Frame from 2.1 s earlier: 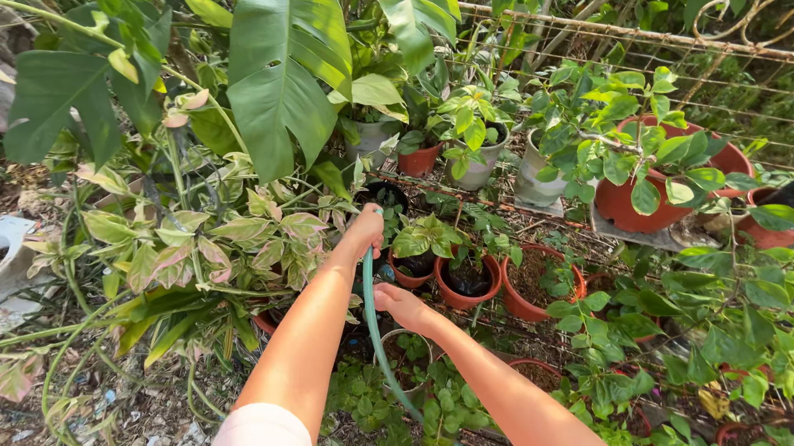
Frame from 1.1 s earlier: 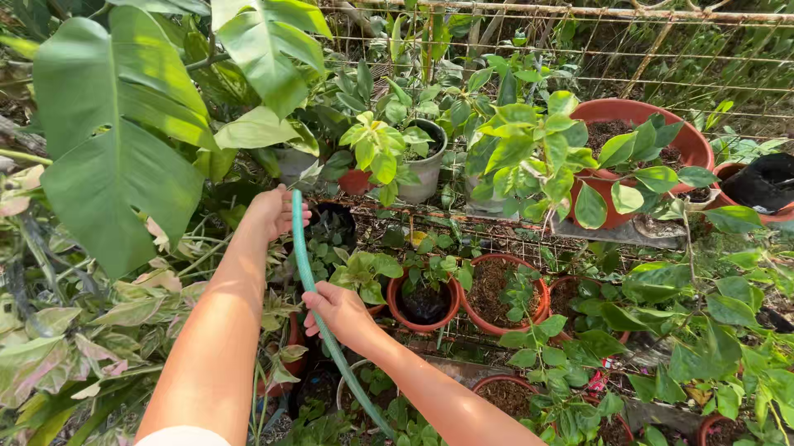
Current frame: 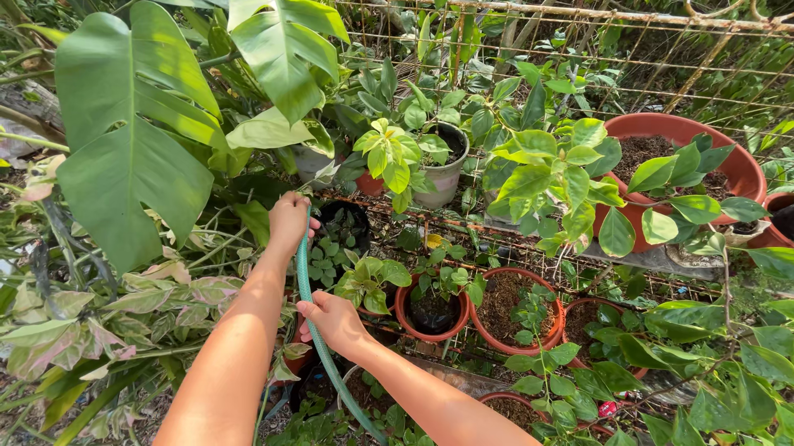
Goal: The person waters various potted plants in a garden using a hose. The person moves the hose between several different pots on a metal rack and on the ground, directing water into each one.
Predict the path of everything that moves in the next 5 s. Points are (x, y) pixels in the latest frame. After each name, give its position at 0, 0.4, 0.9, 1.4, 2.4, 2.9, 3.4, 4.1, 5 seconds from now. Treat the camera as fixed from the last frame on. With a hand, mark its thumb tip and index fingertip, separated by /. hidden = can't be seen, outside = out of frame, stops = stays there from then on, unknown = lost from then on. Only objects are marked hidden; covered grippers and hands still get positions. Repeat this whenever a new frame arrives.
green garden hose: (313, 330) (320, 346) (315, 370) (316, 379) (376, 421) outside outside outside outside
left hand: (304, 199)/(310, 202) (322, 221)/(328, 224) (326, 242)/(330, 248) (333, 250)/(335, 258) (434, 271)/(434, 278) (648, 418)/(640, 420) outside outside outside
right hand: (301, 302)/(303, 313) (311, 323)/(315, 337) (304, 347)/(307, 359) (304, 361)/(306, 370) (373, 396)/(370, 401) outside/(483, 445) outside outside outside

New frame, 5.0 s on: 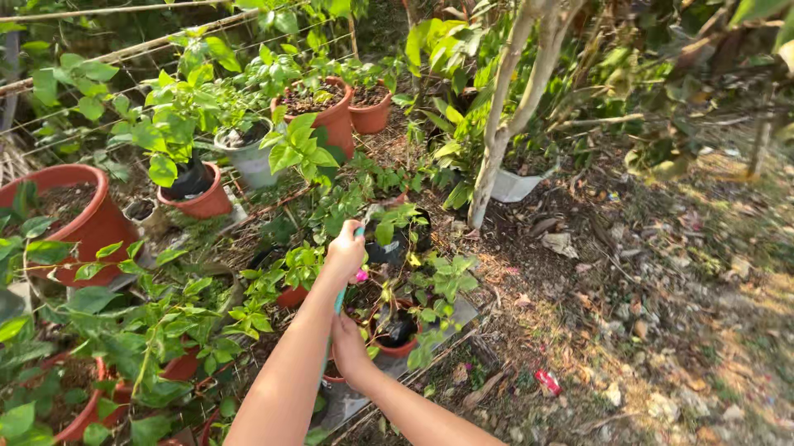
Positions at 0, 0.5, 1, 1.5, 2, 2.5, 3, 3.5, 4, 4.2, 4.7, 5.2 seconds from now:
green garden hose: (340, 300) (339, 287) (344, 275) (347, 276) (350, 277) hidden hidden hidden hidden hidden hidden hidden
left hand: (360, 235)/(361, 228) (356, 242)/(358, 231) (360, 240)/(363, 228) (370, 241)/(373, 232) (366, 238)/(365, 233) (358, 256)/(360, 246) (352, 261)/(358, 249) (366, 249)/(372, 242) (358, 255)/(363, 248) (351, 255)/(356, 250) (357, 250)/(358, 246) (370, 245)/(371, 245)
right hand: (334, 312)/(319, 325) (325, 300)/(316, 318) (398, 253)/(399, 249) (424, 231)/(419, 217) (401, 246)/(395, 232) (404, 262)/(399, 249) (409, 263)/(404, 250) (405, 265)/(401, 253) (408, 266)/(403, 254) stops

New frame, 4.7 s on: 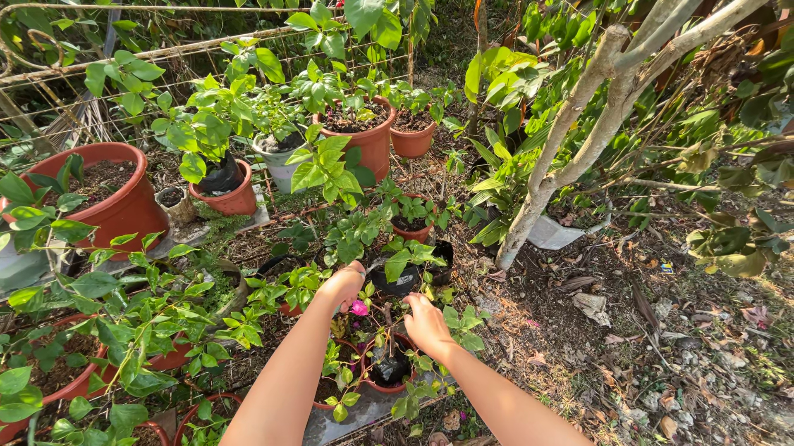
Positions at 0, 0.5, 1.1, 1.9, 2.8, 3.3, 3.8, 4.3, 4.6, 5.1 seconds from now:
green garden hose: hidden hidden hidden hidden outside (259, 418) (333, 341) (319, 354) (303, 362) (308, 327)
left hand: (360, 279)/(363, 275) (375, 277)/(377, 276) (356, 275)/(360, 273) (363, 274)/(365, 273) (308, 302)/(314, 299) (297, 292)/(300, 288) (350, 245)/(343, 238) (336, 248)/(331, 246) (326, 260)/(323, 259) (330, 286)/(328, 290)
right hand: (408, 315)/(407, 300) (407, 315)/(406, 301) (407, 313)/(405, 299) (412, 292)/(408, 279) (392, 305)/(386, 287) (355, 312)/(348, 298) (353, 288)/(321, 321) (339, 280)/(316, 314) (325, 284)/(304, 322) (322, 302)/(268, 332)

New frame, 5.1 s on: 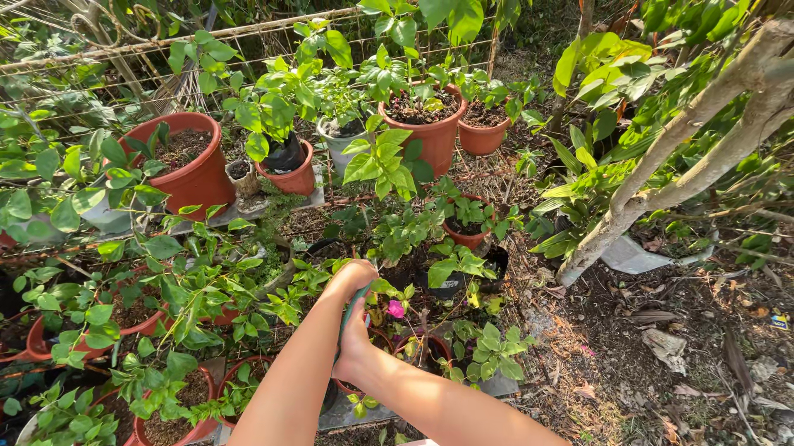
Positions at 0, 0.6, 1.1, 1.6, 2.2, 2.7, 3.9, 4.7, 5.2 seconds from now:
green garden hose: (349, 312) (349, 351) (361, 317) (355, 261) (361, 261) (365, 262) (363, 266) (383, 288) (378, 291)
left hand: (377, 275)/(375, 279) (386, 257)/(384, 256) (366, 232)/(379, 253) (340, 278)/(340, 303) (341, 284)/(343, 305) (345, 288)/(349, 309) (343, 291)/(346, 314) (365, 314)/(370, 329) (362, 321)/(365, 328)
right hand: (364, 294)/(310, 313) (376, 289)/(350, 324) (380, 239)/(370, 250) (381, 216)/(390, 211) (381, 224)/(384, 225) (380, 227)/(386, 228) (379, 232)/(384, 233) (397, 256)/(398, 257) (387, 255)/(387, 255)

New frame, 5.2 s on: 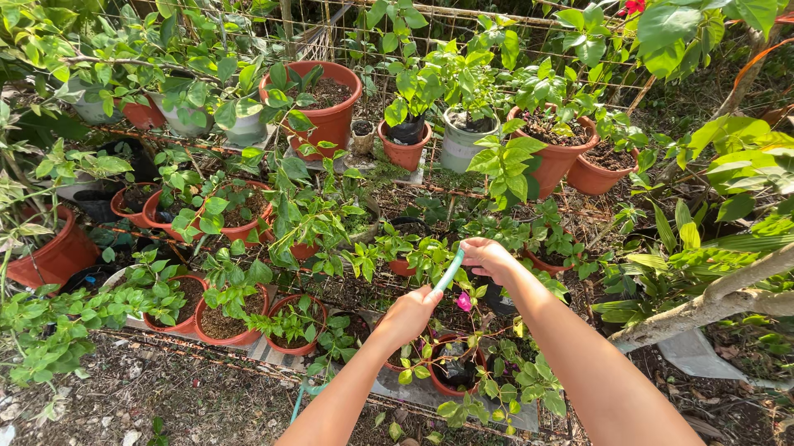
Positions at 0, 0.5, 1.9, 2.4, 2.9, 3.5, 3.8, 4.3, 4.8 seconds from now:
green garden hose: (449, 273) (456, 265) (448, 220) (458, 213) (463, 220) (469, 225) (473, 235) (457, 236) (452, 230)
left hand: (437, 291)/(434, 299) (443, 284)/(441, 294) (431, 235)/(428, 251) (441, 224)/(436, 240) (447, 227)/(443, 243) (451, 233)/(444, 250) (455, 241)/(449, 253) (441, 243)/(438, 255) (436, 239)/(432, 252)
right hand: (462, 244)/(460, 245) (472, 237)/(470, 236) (510, 250)/(508, 246) (510, 250)/(508, 243) (507, 253)/(506, 244) (519, 260)/(517, 253) (523, 262)/(522, 255) (519, 265)/(518, 257) (506, 267)/(504, 260)

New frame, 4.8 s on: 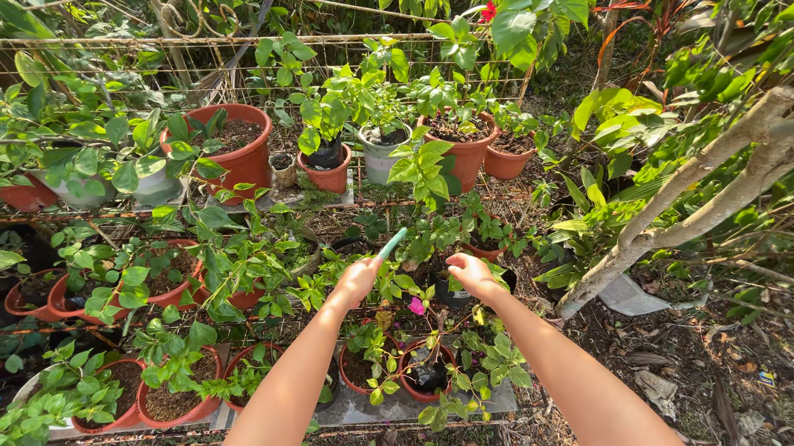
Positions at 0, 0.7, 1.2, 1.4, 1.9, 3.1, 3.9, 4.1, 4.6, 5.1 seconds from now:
green garden hose: (391, 245) (388, 243) (386, 250) (391, 248) (396, 243) (378, 241) (319, 249) (315, 250) (325, 249) (337, 249)
left hand: (378, 257)/(377, 270) (374, 254)/(375, 266) (373, 260)/(373, 279) (376, 257)/(381, 270) (383, 247)/(374, 267) (359, 247)/(355, 269) (301, 257)/(297, 281) (297, 259)/(293, 282) (307, 259)/(305, 281) (319, 258)/(317, 280)
right hand: (450, 268)/(448, 262) (444, 282)/(441, 275) (430, 284)/(426, 276) (429, 276)/(426, 268) (437, 277)/(437, 270) (441, 290)/(442, 285) (385, 278)/(383, 270) (387, 280)/(384, 273) (390, 281)/(388, 275) (391, 281)/(390, 276)

